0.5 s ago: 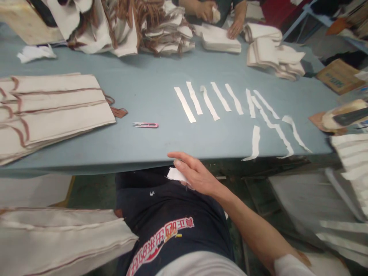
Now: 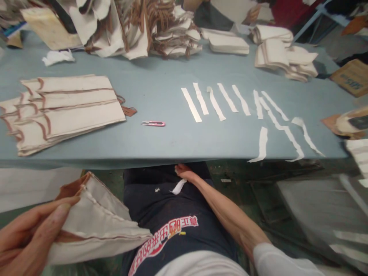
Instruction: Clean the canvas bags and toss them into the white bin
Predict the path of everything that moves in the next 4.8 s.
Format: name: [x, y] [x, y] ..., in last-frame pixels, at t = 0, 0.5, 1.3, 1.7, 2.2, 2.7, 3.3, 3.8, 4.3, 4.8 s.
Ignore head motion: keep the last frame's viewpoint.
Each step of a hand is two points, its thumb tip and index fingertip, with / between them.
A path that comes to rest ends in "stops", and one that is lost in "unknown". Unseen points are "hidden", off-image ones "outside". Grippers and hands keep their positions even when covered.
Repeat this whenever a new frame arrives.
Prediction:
cream canvas bag with brown lining: hidden [111, 224] [161, 220] [171, 215] [166, 215] [160, 212] [150, 190] [152, 194] [155, 192] [161, 190]
white cloth strip: [179, 186] [171, 197] [185, 197] [173, 181] [167, 171] [161, 183] [154, 175] [158, 178] [162, 178] [167, 175]
right hand: [159, 192]/[154, 194] [157, 175]/[147, 186] [151, 164]/[145, 185] [176, 163]/[152, 172] [167, 173]/[165, 177] [161, 182]/[162, 187] [151, 175]/[159, 179] [153, 176]/[161, 181] [159, 174]/[164, 180] [165, 173]/[167, 179]

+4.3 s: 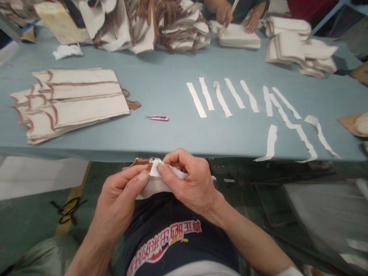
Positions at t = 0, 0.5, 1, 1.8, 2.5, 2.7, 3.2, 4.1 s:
cream canvas bag with brown lining: [154, 182] [160, 180] [155, 183] [150, 175] [142, 178] [149, 184] [151, 197] [150, 205]
white cloth strip: [161, 169] [166, 166] [163, 170] [167, 172] [158, 189] [157, 184] [164, 213] [165, 224]
left hand: [150, 172]/[157, 171] [162, 170]/[164, 170] [159, 172]/[161, 172] [155, 175]/[160, 176] [153, 182]/[156, 191] [149, 177]/[152, 187] [140, 172]/[145, 181] [140, 185]/[149, 188]
right hand: [159, 165]/[164, 172] [165, 163]/[167, 171] [163, 164]/[164, 171] [157, 170]/[165, 174] [155, 168]/[160, 185] [149, 163]/[161, 182] [170, 266]/[200, 245] [144, 191]/[169, 186]

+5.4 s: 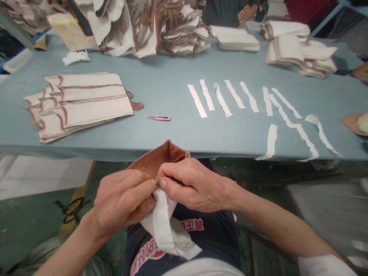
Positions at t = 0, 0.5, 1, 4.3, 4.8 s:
cream canvas bag with brown lining: [161, 198] [159, 196] [157, 206] [146, 210] [185, 226]
white cloth strip: [163, 224] [175, 222] [168, 228] [101, 220] hidden
right hand: [158, 186]/[173, 193] [151, 189]/[174, 186] [148, 197]/[173, 194] [182, 177]/[176, 182] [187, 135]/[179, 174]

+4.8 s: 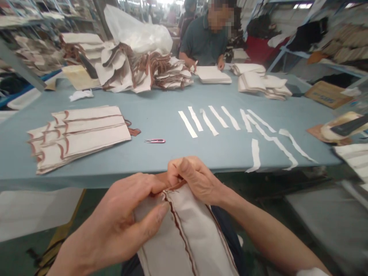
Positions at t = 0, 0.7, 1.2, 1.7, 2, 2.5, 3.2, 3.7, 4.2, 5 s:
cream canvas bag with brown lining: [181, 234] [183, 216] [175, 216] [163, 213] [161, 216] [168, 219] [167, 217] [164, 218] stops
left hand: [163, 199]/[169, 202] [163, 187]/[173, 191] [169, 181]/[170, 196] [163, 182]/[159, 197] [159, 184]/[153, 201] [164, 190]/[161, 202] [158, 188]/[159, 199] [158, 194]/[154, 203] [159, 196]/[151, 205] [154, 197]/[151, 206]
right hand: [176, 158]/[175, 190] [176, 154]/[177, 186] [167, 169]/[174, 177] [166, 187]/[169, 185] [165, 187]/[165, 186] [168, 189]/[170, 191] [167, 190]/[169, 192] [161, 194]/[165, 194] [161, 195]/[163, 193] [158, 200]/[164, 194]

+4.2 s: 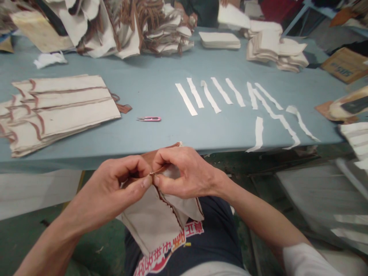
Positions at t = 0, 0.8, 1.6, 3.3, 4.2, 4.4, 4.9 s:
cream canvas bag with brown lining: [160, 204] [161, 204] [158, 201] [165, 187] [161, 191] [166, 192] [174, 190]
left hand: [153, 180]/[145, 190] [148, 181]/[145, 190] [150, 175]/[140, 185] [139, 181]/[149, 169] [145, 190]/[148, 192] [157, 181]/[148, 198] [162, 162]/[150, 186]
right hand: [156, 179]/[158, 176] [153, 184]/[159, 178] [152, 188]/[160, 182] [163, 182]/[165, 180] [159, 188]/[163, 186] [164, 186]/[167, 186] [165, 164]/[177, 176]

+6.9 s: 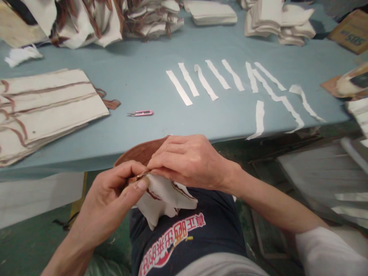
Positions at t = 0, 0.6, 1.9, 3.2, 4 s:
cream canvas bag with brown lining: [158, 188] [152, 192] [155, 187] [155, 194] [156, 209]
left hand: [149, 178]/[148, 186] [153, 176]/[157, 189] unknown
right hand: [150, 170]/[149, 169] [159, 165]/[168, 174] [166, 178]/[165, 179] [136, 180]/[163, 177] [155, 191]/[166, 188]

